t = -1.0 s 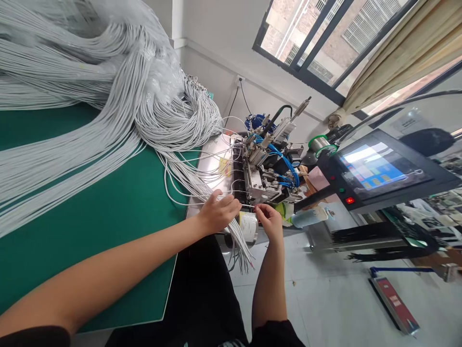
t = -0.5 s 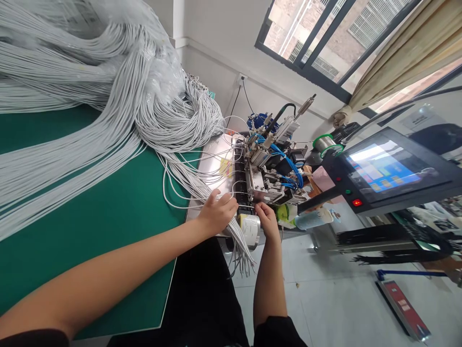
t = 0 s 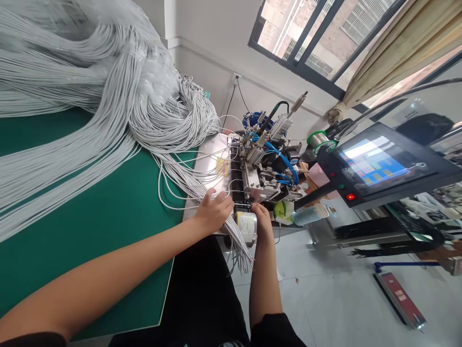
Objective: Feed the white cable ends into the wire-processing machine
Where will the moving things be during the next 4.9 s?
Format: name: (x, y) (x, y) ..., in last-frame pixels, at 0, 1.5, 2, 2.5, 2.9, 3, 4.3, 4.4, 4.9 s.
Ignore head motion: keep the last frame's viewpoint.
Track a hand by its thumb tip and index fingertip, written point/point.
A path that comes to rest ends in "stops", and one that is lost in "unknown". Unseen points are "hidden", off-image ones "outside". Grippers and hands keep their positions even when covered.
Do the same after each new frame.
white cable: hidden (248, 214) (245, 213) (245, 206) (243, 204) (243, 204) hidden hidden hidden
left hand: (226, 204)/(232, 205) (237, 214)/(236, 213) (232, 209)/(230, 214) (232, 208)/(237, 206) (229, 205)/(233, 205) (228, 205)/(233, 205) (229, 205)/(239, 205) (230, 207)/(240, 207) (234, 216)/(244, 217)
right hand: (252, 204)/(253, 211) (266, 210)/(262, 213) (260, 208)/(257, 206) (253, 208)/(253, 209) (252, 204)/(254, 211) (252, 204)/(254, 210) (242, 243)/(240, 242) (242, 243)/(239, 244) (260, 237)/(260, 241)

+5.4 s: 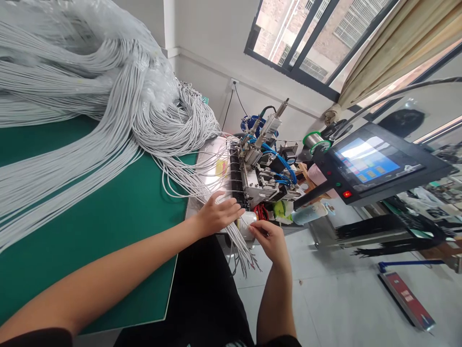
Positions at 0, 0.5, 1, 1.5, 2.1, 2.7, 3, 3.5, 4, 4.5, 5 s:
white cable: (245, 223) (248, 216) (247, 210) (244, 204) (242, 203) hidden hidden hidden hidden hidden hidden
white cable: hidden hidden hidden hidden hidden hidden hidden (251, 227) (247, 220) (248, 214) (246, 209)
left hand: (236, 212)/(244, 212) (237, 212)/(234, 213) (232, 206)/(232, 210) (232, 205)/(234, 206) (231, 203)/(231, 204) (232, 204)/(235, 204) (235, 206)/(241, 205) (237, 217)/(242, 218) (241, 222)/(242, 215) (239, 217)/(232, 217) (228, 208)/(230, 213)
right hand: (250, 227)/(249, 231) (265, 216)/(264, 215) (264, 208)/(260, 206) (254, 205)/(253, 207) (252, 202)/(253, 210) (264, 225)/(261, 229) (247, 241)/(242, 238) (263, 236)/(262, 240) (254, 223)/(253, 227) (266, 211)/(264, 210) (262, 208)/(257, 206)

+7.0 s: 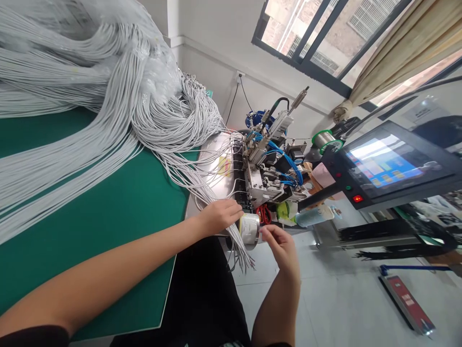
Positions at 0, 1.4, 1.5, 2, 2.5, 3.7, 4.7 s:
white cable: hidden (249, 226) (252, 224) (253, 217) (253, 215) (245, 205) hidden
left hand: (238, 214)/(242, 213) (244, 224)/(243, 219) (244, 223)/(239, 220) (240, 218)/(234, 220) (238, 215)/(243, 212) (230, 208)/(233, 208) (234, 210)/(243, 209)
right hand: (264, 231)/(260, 234) (256, 229)/(255, 231) (263, 226)/(262, 224) (276, 216)/(271, 214) (272, 214)/(268, 214) (255, 205)/(256, 212) (252, 254)/(249, 256)

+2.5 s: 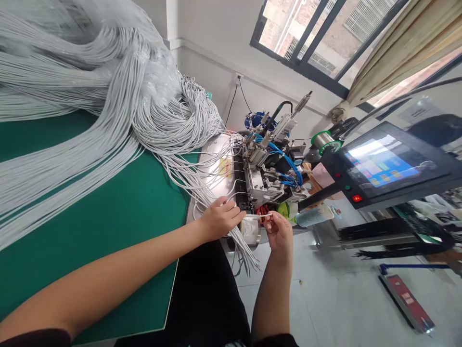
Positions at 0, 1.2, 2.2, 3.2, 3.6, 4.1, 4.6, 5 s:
white cable: (254, 216) (246, 206) hidden hidden hidden hidden hidden hidden
white cable: hidden hidden hidden (256, 221) (252, 215) (250, 211) (248, 206) (248, 206)
left hand: (239, 216)/(244, 213) (231, 209)/(234, 209) (236, 211)/(244, 210) (245, 226)/(238, 225) (232, 211)/(232, 217) (236, 210)/(237, 211) (235, 208)/(242, 205) (234, 210)/(241, 205)
right hand: (273, 214)/(268, 214) (256, 206)/(256, 212) (254, 255)/(251, 256) (272, 218)/(266, 218) (267, 213)/(262, 211) (261, 210)/(258, 210) (256, 205)/(256, 210) (256, 206)/(258, 213)

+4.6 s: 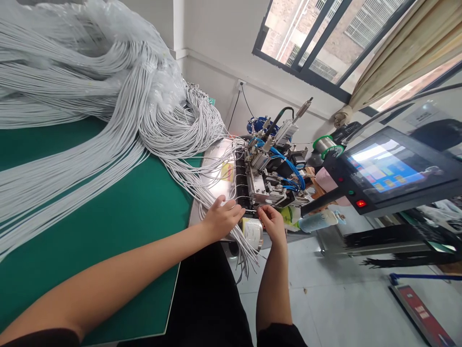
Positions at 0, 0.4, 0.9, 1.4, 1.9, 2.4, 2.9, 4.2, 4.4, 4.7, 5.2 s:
white cable: hidden hidden hidden hidden (251, 244) (266, 237) (265, 234) (248, 209) (248, 210) (247, 211) hidden
left hand: (237, 212)/(244, 209) (236, 214)/(242, 209) (234, 213)/(238, 211) (234, 212)/(246, 208) (241, 220)/(247, 221) (248, 241)/(252, 233) (246, 235)/(245, 233) (230, 210)/(233, 213) (229, 210)/(230, 215) (229, 210)/(230, 215) (231, 212)/(238, 211)
right hand: (258, 209)/(258, 214) (258, 211)/(260, 217) (261, 213)/(262, 222) (269, 226)/(267, 232) (260, 251)/(259, 256) (286, 238)/(284, 235) (289, 229)/(282, 226) (258, 210)/(260, 217) (258, 210)/(259, 217) (258, 210)/(259, 218) (268, 231)/(264, 235)

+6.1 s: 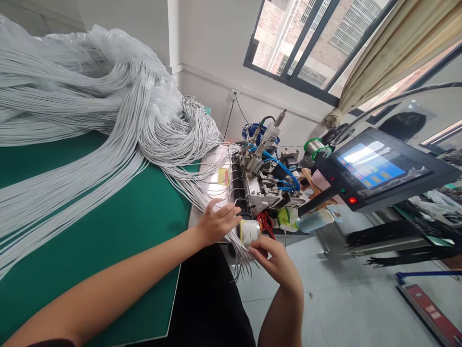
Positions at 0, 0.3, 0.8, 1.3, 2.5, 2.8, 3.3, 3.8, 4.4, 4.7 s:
white cable: hidden hidden (251, 240) (257, 225) (248, 211) (246, 211) (246, 211) (232, 198) stops
left hand: (235, 218)/(240, 219) (237, 219)/(243, 220) (237, 220)/(245, 220) (242, 227)/(245, 222) (234, 216)/(242, 213) (231, 218)/(240, 213) (230, 218)/(239, 213) (229, 218)/(233, 208) (235, 222)/(243, 218) (238, 223)/(244, 221)
right hand: (251, 248)/(251, 254) (254, 253)/(253, 249) (264, 243)/(265, 249) (275, 223)/(273, 223) (257, 213)/(255, 215) (255, 211)/(256, 217) (255, 212)/(257, 219) (265, 217)/(265, 226) (253, 262)/(249, 257) (261, 250)/(260, 254)

